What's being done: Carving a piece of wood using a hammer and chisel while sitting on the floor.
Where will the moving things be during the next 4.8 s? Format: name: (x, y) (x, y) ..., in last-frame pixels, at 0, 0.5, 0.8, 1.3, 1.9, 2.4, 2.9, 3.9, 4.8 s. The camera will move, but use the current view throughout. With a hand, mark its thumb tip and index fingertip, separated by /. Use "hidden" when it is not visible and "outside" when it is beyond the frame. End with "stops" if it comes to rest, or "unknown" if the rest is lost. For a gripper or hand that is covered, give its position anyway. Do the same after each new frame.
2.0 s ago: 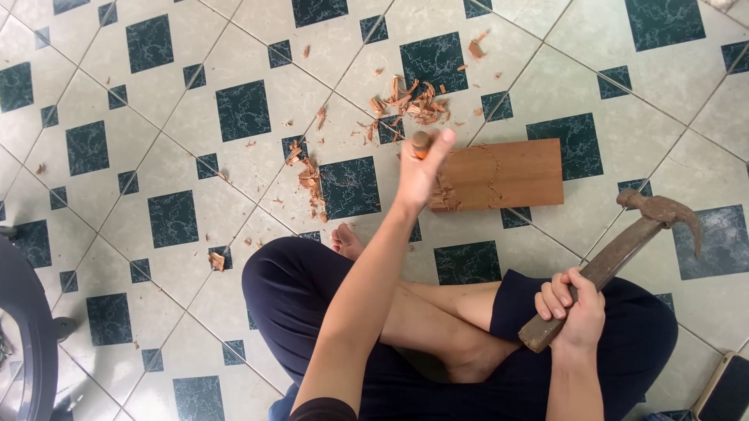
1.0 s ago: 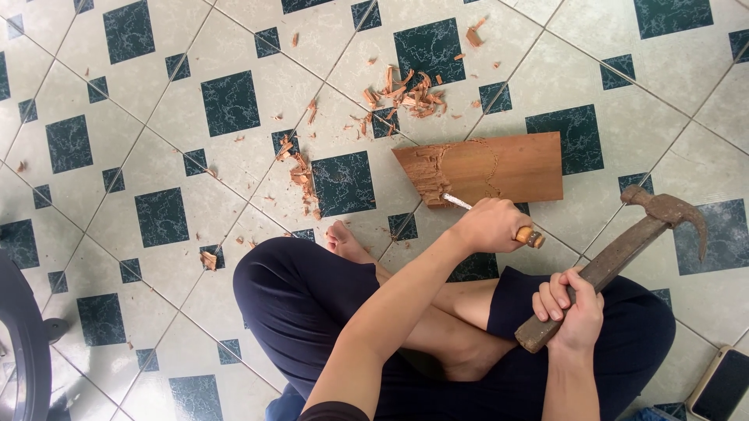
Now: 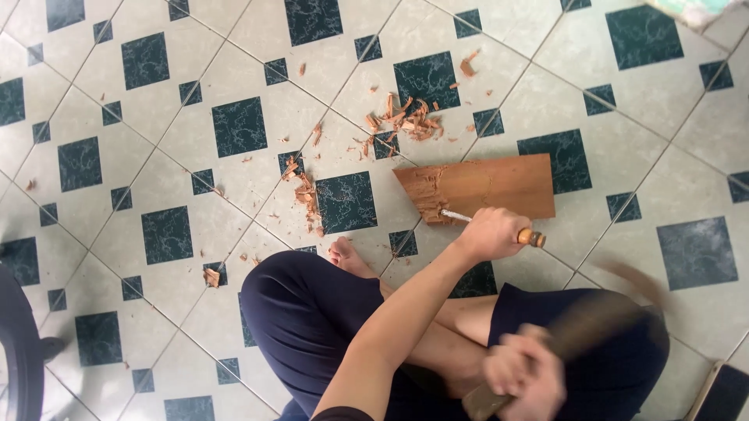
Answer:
claw hammer with wooden handle: (582, 327) (648, 344) (526, 299) (644, 343) (637, 334) (501, 295) (525, 297) (602, 268) (603, 274)
chisel with orange wooden handle: (495, 228) (481, 228) (470, 226) (462, 219) (457, 217) (445, 215) (444, 211) (415, 186) (490, 232)
partly carved wooden block: (477, 191) (471, 193) (464, 192) (458, 191) (454, 191) (443, 190) (439, 186) (481, 195) (474, 195)
left hand: (522, 238)/(516, 237) (506, 239)/(500, 239) (493, 240)/(486, 238) (487, 229)/(481, 228) (482, 228)/(476, 226) (470, 226)/(464, 223) (469, 219)/(464, 218) (443, 171)/(440, 194) (521, 246)/(513, 244)
right hand: (525, 346)/(535, 349) (595, 354)/(599, 361) (499, 323)/(494, 334) (579, 340)/(580, 353) (579, 344)/(578, 341) (477, 319)/(476, 327) (501, 323)/(497, 333) (568, 281)/(559, 292) (566, 287)/(563, 295)

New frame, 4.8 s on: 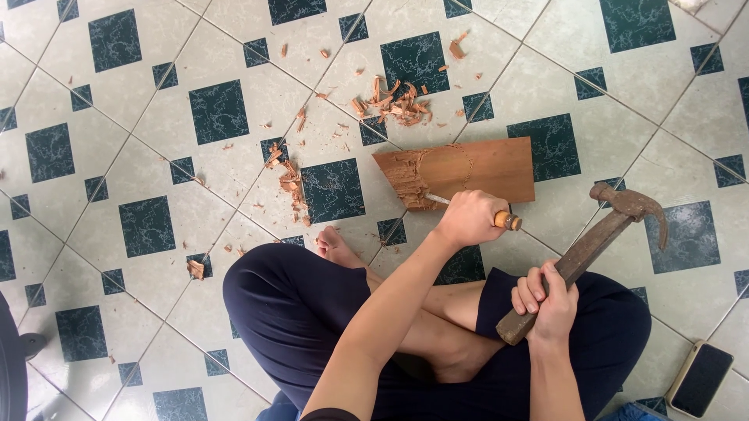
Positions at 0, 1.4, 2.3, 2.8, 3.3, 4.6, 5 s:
claw hammer with wooden handle: (585, 250) (517, 300) (536, 297) (503, 291) (586, 304) (604, 254) (603, 252)
chisel with orange wooden handle: (474, 210) (470, 209) (460, 206) (455, 205) (443, 202) (419, 183) (434, 190)
partly carved wooden block: (459, 173) (459, 173) (459, 173) (451, 170) (435, 173) (460, 188) (466, 184)
left hand: (505, 223)/(497, 222) (491, 222)/(487, 222) (484, 217)/(477, 219) (482, 219)/(476, 220) (471, 212)/(461, 213) (448, 174)/(431, 196) (466, 189)/(442, 205)
right hand: (549, 263)/(546, 271) (486, 319)/(483, 326) (493, 323)/(491, 326) (469, 315)/(467, 327) (528, 317)/(528, 322) (563, 265)/(565, 281) (564, 262)/(564, 277)

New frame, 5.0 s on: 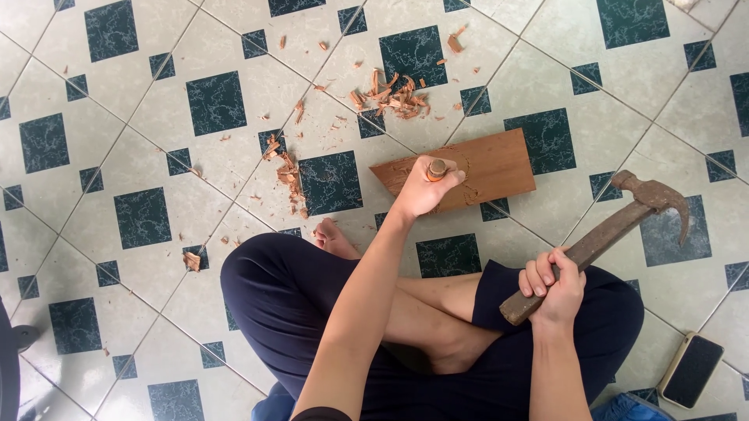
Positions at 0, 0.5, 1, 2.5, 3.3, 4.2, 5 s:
claw hammer with wooden handle: (597, 240) (599, 239) (600, 240) (580, 268) (575, 298) (557, 288) (534, 290)
chisel with orange wooden handle: (432, 177) (436, 179) (438, 180) (476, 209) stops
left hand: (463, 176)/(440, 192) (464, 180)/(441, 195) (466, 181)/(443, 196) (508, 220)/(496, 221) stops
right hand: (558, 250)/(559, 264) (560, 251)/(560, 265) (561, 251)/(560, 264) (540, 290)/(536, 298) (524, 325)/(521, 328) (514, 316)/(511, 321) (499, 315)/(496, 319)

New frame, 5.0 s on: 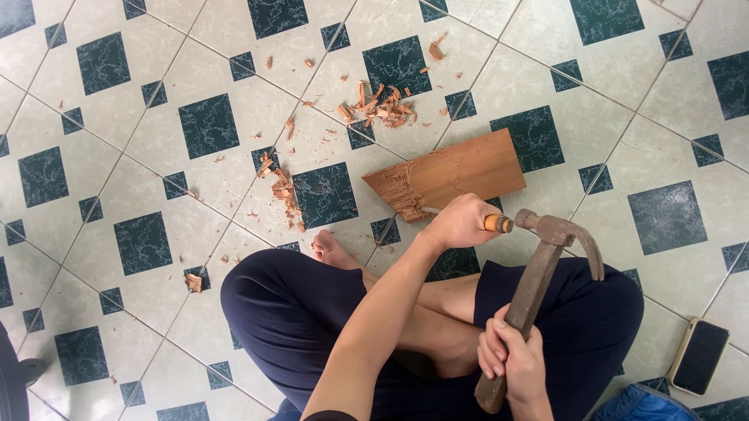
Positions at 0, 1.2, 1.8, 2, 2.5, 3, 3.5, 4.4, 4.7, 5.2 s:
claw hammer with wooden handle: (530, 292) (624, 328) (579, 299) (582, 308) (547, 291) (537, 299) (527, 296) (513, 155) (511, 151) (506, 158)
chisel with orange wooden handle: (469, 219) (462, 214) (458, 211) (458, 211) (452, 211) (448, 213) (449, 216) (446, 231) (410, 186) (443, 227)
partly carved wooden block: (451, 174) (451, 174) (451, 174) (445, 171) (439, 173) (437, 175) (440, 175) (424, 169) (418, 166) (419, 174)
left hand: (498, 230)/(489, 230) (489, 223)/(481, 226) (484, 222)/(477, 224) (484, 221)/(477, 223) (477, 222)/(472, 222) (473, 223)/(467, 225) (476, 222)/(465, 225) (470, 252)/(463, 251) (437, 183)/(416, 199) (462, 249)/(457, 246)
right hand: (498, 320)/(496, 324) (549, 340)/(552, 347) (531, 330)/(530, 333) (520, 327)/(527, 321) (506, 323)/(503, 322) (491, 328)/(490, 334) (488, 315)/(486, 323) (495, 168)/(492, 203) (487, 166)/(483, 199) (487, 173)/(470, 197)

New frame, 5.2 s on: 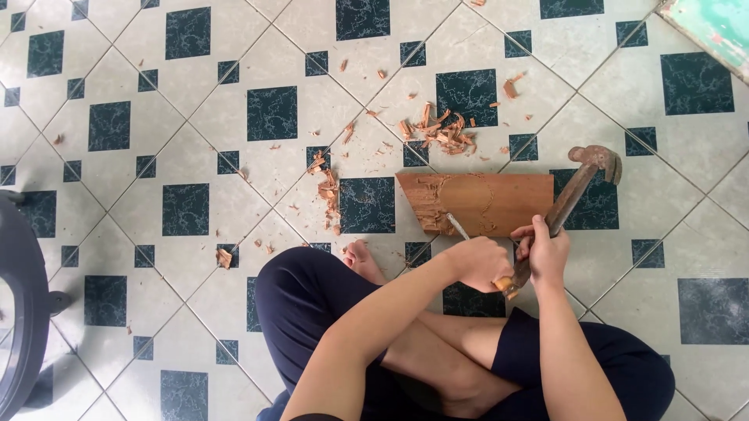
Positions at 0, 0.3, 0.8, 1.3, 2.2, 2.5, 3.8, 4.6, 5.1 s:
chisel with orange wooden handle: (481, 256) (423, 201) (409, 209) (425, 217) (414, 211) (416, 215) (425, 226) (377, 199) (410, 218)
left hand: (496, 283)/(491, 279) (453, 203)/(457, 192) (435, 218)/(436, 205) (436, 212)/(436, 225) (433, 216)/(436, 215) (430, 218)/(436, 216) (445, 218)/(446, 223) (397, 193)/(400, 180) (439, 223)/(429, 218)

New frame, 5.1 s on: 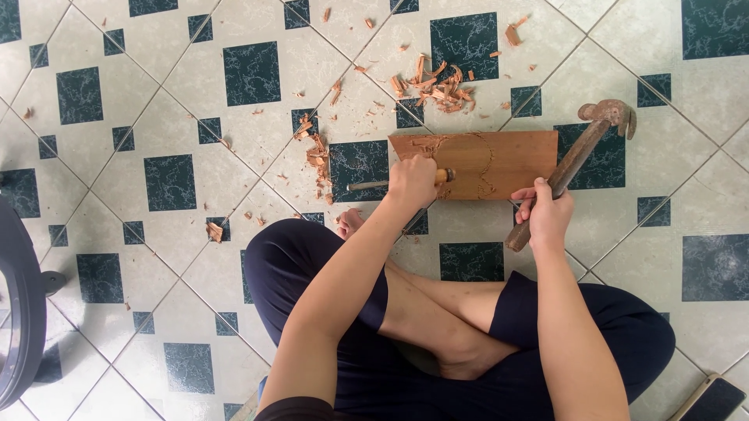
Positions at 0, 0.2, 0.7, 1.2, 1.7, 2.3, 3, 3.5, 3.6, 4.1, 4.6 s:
chisel with orange wooden handle: (404, 181) (409, 183) (415, 182) (404, 182) (395, 180) (395, 179) (390, 177) (392, 177) (393, 178) (413, 169) (401, 162)
left hand: (435, 186)/(424, 180) (439, 191)/(427, 182) (445, 190)/(437, 173) (444, 177)/(423, 150) (452, 183)/(400, 135) (443, 183)/(401, 137) (428, 171)/(406, 141) (435, 183)/(415, 138) (437, 184)/(415, 138) (440, 174)/(433, 139) (425, 165)/(430, 156)

